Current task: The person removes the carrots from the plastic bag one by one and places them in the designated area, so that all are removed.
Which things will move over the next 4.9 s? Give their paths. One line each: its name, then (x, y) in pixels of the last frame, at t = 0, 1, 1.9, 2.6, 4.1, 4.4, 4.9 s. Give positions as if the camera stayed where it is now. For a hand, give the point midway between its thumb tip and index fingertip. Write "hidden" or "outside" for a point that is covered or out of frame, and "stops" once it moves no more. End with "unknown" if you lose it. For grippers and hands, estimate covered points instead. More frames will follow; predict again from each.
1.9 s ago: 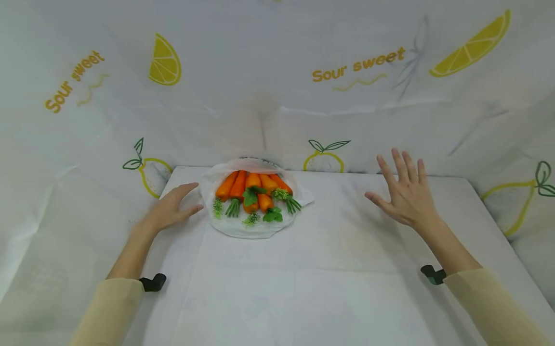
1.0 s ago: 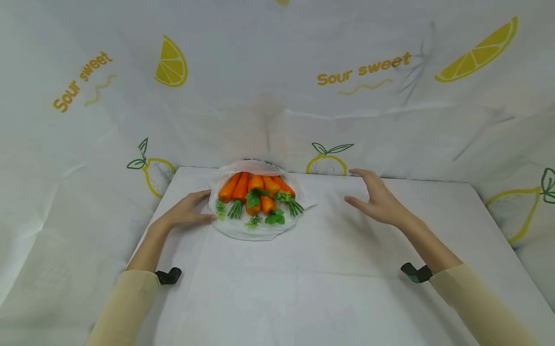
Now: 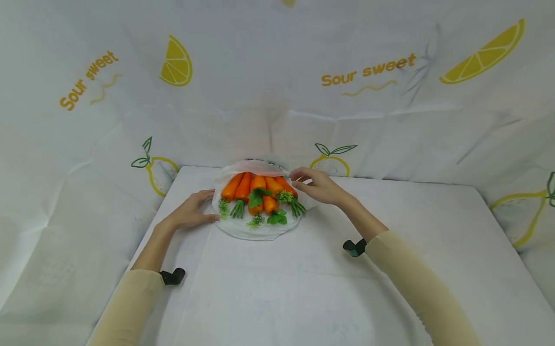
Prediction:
orange carrot with frilly light green top: (273, 186) (274, 185) (274, 184) (276, 183) (333, 184) (349, 187) (338, 195)
right hand: (298, 182) (279, 190) (280, 187) (289, 183) (356, 181) (370, 186) (353, 200)

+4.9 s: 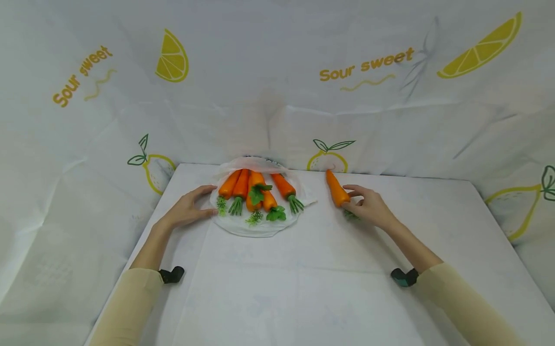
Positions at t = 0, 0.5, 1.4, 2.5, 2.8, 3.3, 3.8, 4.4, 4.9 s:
orange carrot with frilly light green top: (336, 190) (323, 192) stops
right hand: (351, 196) (347, 195) (322, 180) (261, 177) (259, 178) (257, 181) (257, 180) (252, 190) (268, 183)

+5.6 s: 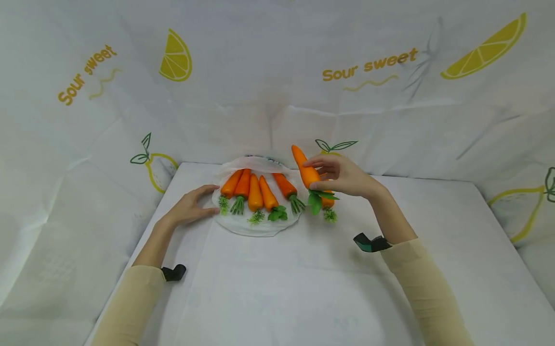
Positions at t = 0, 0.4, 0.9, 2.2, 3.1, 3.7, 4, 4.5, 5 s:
orange carrot with broad green leaves: (306, 170) (333, 175) (343, 185) (340, 192) stops
right hand: (316, 179) (341, 183) (349, 191) (347, 187) (320, 177) (298, 179) (289, 184) (288, 188) (287, 191)

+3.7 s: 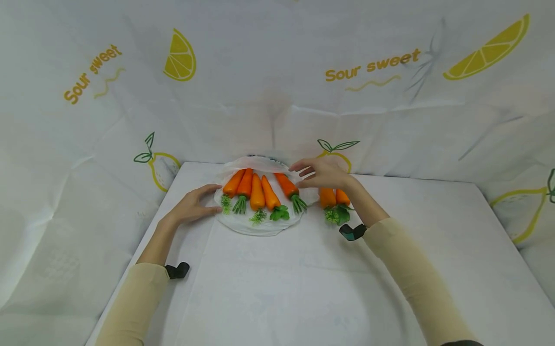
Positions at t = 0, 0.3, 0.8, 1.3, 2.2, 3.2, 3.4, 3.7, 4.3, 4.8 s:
red-orange carrot with green stalks: (287, 185) (287, 185) (287, 185) (286, 186) (287, 186) (286, 184) (291, 182) (302, 179) (344, 179) (363, 186)
right hand: (301, 178) (291, 184) (290, 188) (289, 191) (290, 191) (293, 190) (297, 190) (308, 187) (351, 187) (368, 192)

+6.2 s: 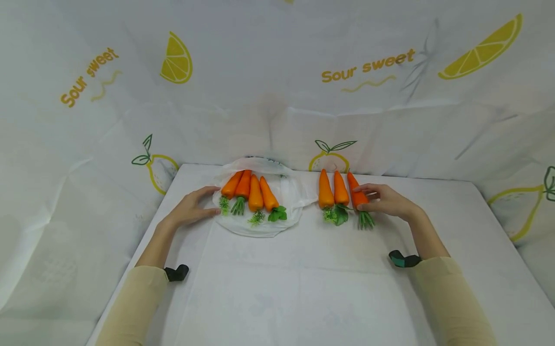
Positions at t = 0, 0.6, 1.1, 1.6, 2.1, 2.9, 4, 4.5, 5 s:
orange carrot with broad green leaves: (268, 195) (268, 195) (268, 195) (268, 195) (268, 195) (269, 196) (269, 195) (267, 191) (275, 182)
right hand: (362, 200) (362, 191) (354, 186) (333, 185) (298, 192) (274, 196) (271, 199) (271, 196) (279, 187)

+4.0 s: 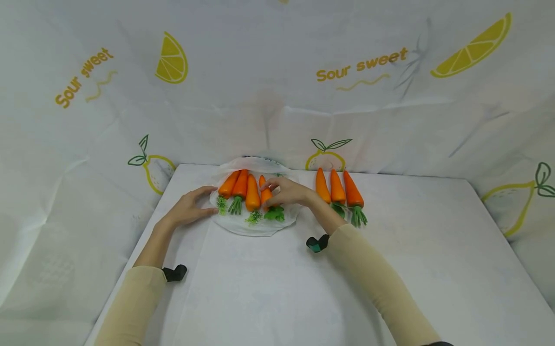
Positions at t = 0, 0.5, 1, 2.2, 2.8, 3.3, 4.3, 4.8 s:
orange carrot with broad green leaves: (266, 194) (264, 190) (272, 181) (342, 165) (367, 178) (369, 184) (367, 190) (370, 197)
right hand: (268, 198) (268, 195) (275, 186) (348, 171) (375, 180) (378, 186) (374, 192) (375, 184)

